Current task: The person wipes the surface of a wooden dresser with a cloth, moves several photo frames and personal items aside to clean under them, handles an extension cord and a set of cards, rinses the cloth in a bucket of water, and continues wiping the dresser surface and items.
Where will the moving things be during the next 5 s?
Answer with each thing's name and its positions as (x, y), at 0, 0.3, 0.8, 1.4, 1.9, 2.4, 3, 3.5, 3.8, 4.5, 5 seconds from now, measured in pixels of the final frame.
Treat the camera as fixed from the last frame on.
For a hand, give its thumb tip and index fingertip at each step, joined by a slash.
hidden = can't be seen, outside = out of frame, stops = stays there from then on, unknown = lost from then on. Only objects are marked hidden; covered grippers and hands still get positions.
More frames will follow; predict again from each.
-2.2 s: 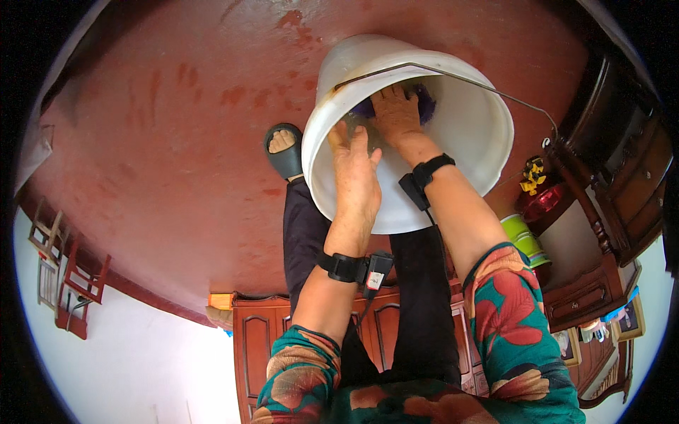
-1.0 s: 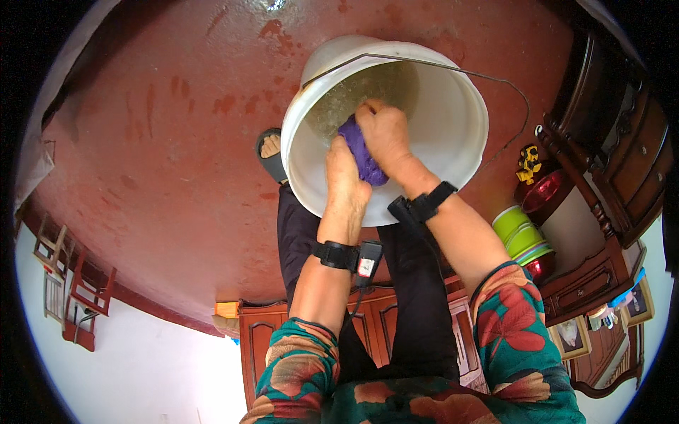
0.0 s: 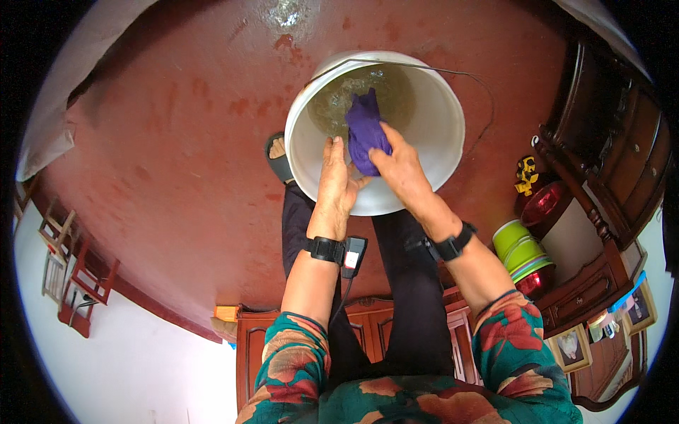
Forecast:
purple cloth: (367, 131) (371, 173) (372, 159) (383, 205) (372, 173) (377, 184) (375, 239) (341, 161) (338, 152) (362, 219) (442, 288)
left hand: (339, 137)/(346, 137) (355, 140)/(351, 129) (368, 161)/(368, 150) (359, 178)/(370, 140) (382, 160)/(377, 152) (385, 179)/(365, 128) (399, 210)/(402, 207) (365, 154)/(358, 155) (353, 141)/(342, 145) (347, 191)/(349, 186) (405, 296)/(427, 244)
right hand: (376, 150)/(385, 123) (394, 201)/(376, 177) (372, 160)/(361, 151) (400, 204)/(376, 192) (355, 197)/(358, 193) (371, 202)/(366, 192) (363, 266)/(360, 251) (338, 204)/(354, 183) (347, 195)/(359, 179) (361, 245)/(372, 201) (489, 292)/(480, 268)

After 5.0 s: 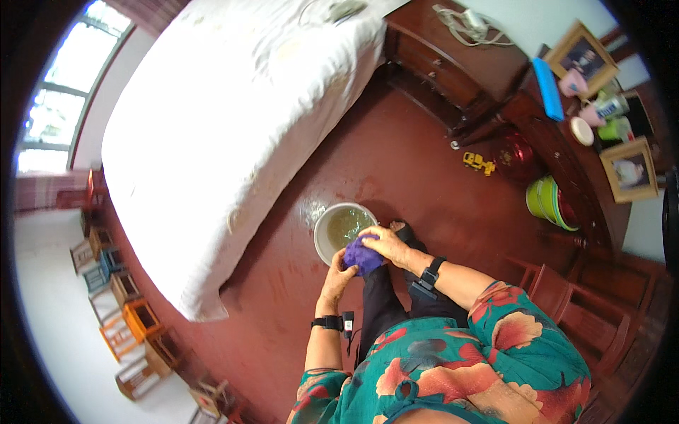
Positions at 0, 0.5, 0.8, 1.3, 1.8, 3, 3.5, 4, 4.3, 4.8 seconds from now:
purple cloth: (362, 255) (407, 241) (458, 231) (549, 237) (594, 247) (617, 207) (611, 235) (622, 196) (623, 197) (620, 176)
left hand: (356, 268)/(350, 249) (392, 238)/(398, 230) (432, 204)/(452, 213) (561, 237)/(557, 233) (591, 245)/(586, 247) (572, 181)/(568, 184) (578, 179)/(574, 181) (574, 177)/(570, 179) (573, 183)/(567, 184) (581, 172)/(577, 173)
right hand: (362, 241)/(358, 239) (425, 257)/(420, 244) (481, 259)/(476, 248) (546, 267)/(542, 261) (599, 253)/(598, 245) (611, 208)/(618, 204) (602, 242)/(612, 234) (617, 201)/(624, 196) (618, 201)/(622, 195) (618, 183)/(622, 175)

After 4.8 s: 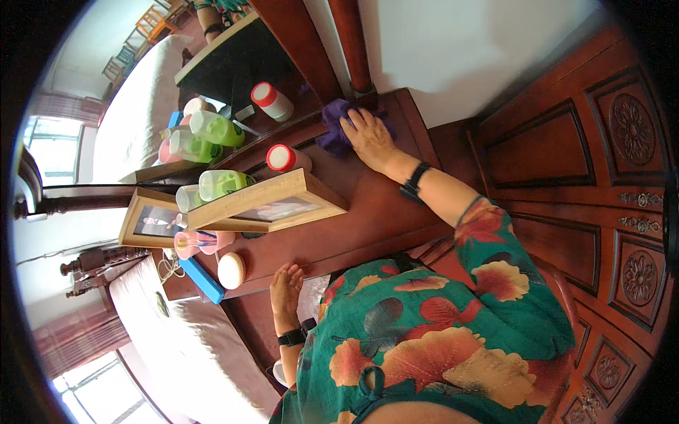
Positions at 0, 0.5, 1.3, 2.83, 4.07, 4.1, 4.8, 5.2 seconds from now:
purple cloth: (344, 126) (365, 143) (343, 104) (324, 156) (372, 207) (372, 210) (366, 160) (403, 188)
wooden framed bride photo: (272, 205) (272, 205) (272, 205) (272, 205) (272, 205) (272, 205) (278, 202) (292, 189)
left hand: (282, 269)/(288, 263) (276, 278)/(280, 272) (278, 271)/(283, 265) (217, 249)/(202, 240) (225, 217)/(205, 193) (227, 217)/(208, 191) (235, 210)/(227, 180) (245, 194)/(236, 164)
right hand: (354, 137)/(344, 121) (381, 149)/(379, 139) (360, 113)/(347, 100) (333, 175)/(321, 155) (380, 233)/(369, 216) (384, 235)/(371, 219) (362, 185)/(360, 162) (413, 202)/(409, 180)

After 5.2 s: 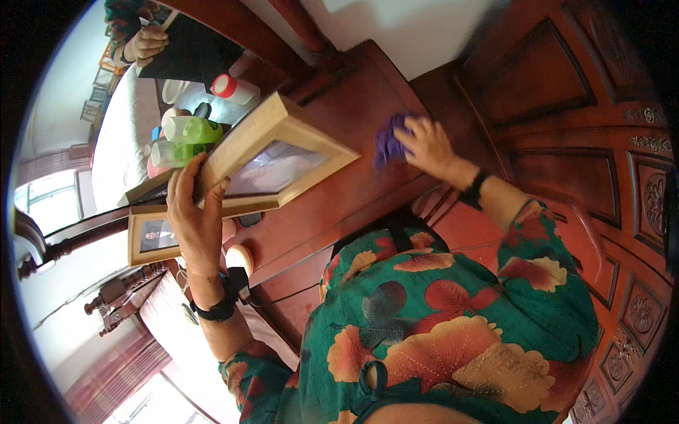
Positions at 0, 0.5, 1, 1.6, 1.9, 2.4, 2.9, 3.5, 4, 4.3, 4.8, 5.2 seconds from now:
purple cloth: (395, 140) (410, 152) (385, 167) (385, 168) (386, 167) (367, 163) (334, 162) (310, 157) (292, 145) (293, 124) (287, 110) (286, 117)
wooden framed bride photo: (271, 161) (336, 89) (350, 71) (351, 71) (353, 72) stops
white bottle with red cap: (273, 138) (273, 138) (273, 138) (273, 138) (273, 138) (273, 138) (273, 138) (273, 133) (237, 187) (244, 228) (244, 234) (246, 241)
left hand: (221, 177)/(205, 150) (301, 76)/(282, 52) (332, 44)/(315, 22) (335, 49)/(321, 23) (337, 49)/(324, 20) (311, 55)/(292, 18) (276, 139)/(234, 121) (291, 133)/(260, 124) (258, 183)/(220, 179) (262, 225)/(227, 221) (261, 232)/(229, 226) (263, 239)/(231, 234)
right hand: (409, 152)/(399, 130) (416, 183)/(409, 160) (406, 195)/(390, 176) (404, 194)/(389, 174) (405, 193)/(389, 173) (384, 188)/(370, 168) (346, 182)/(328, 161) (317, 184)/(301, 167) (298, 158)/(293, 140) (292, 137)/(295, 115) (283, 122)/(286, 99) (277, 128)/(285, 105)

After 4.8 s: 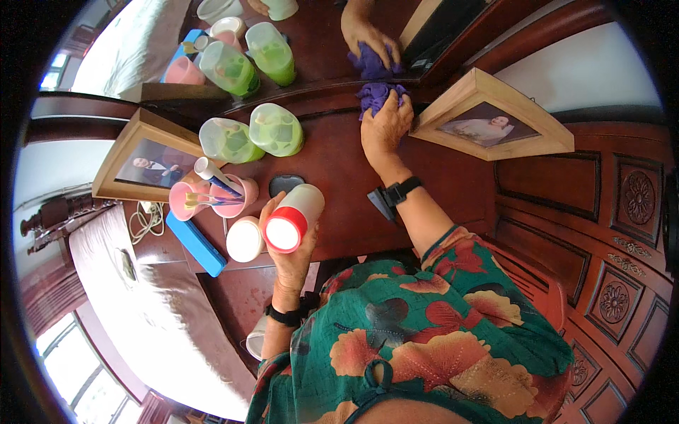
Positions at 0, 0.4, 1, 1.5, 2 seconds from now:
purple cloth: (380, 100) (368, 104) (342, 138) (374, 191) (374, 191)
white bottle with red cap: (294, 217) (287, 225) (304, 224) (320, 211) (331, 215)
left hand: (317, 222)/(276, 199) (311, 230)/(268, 209) (327, 231)/(286, 209) (346, 218)/(307, 194) (353, 222)/(317, 201)
right hand: (370, 109)/(390, 91) (354, 110)/(376, 93) (339, 149)/(329, 135) (397, 195)/(394, 181) (487, 141)/(496, 131)

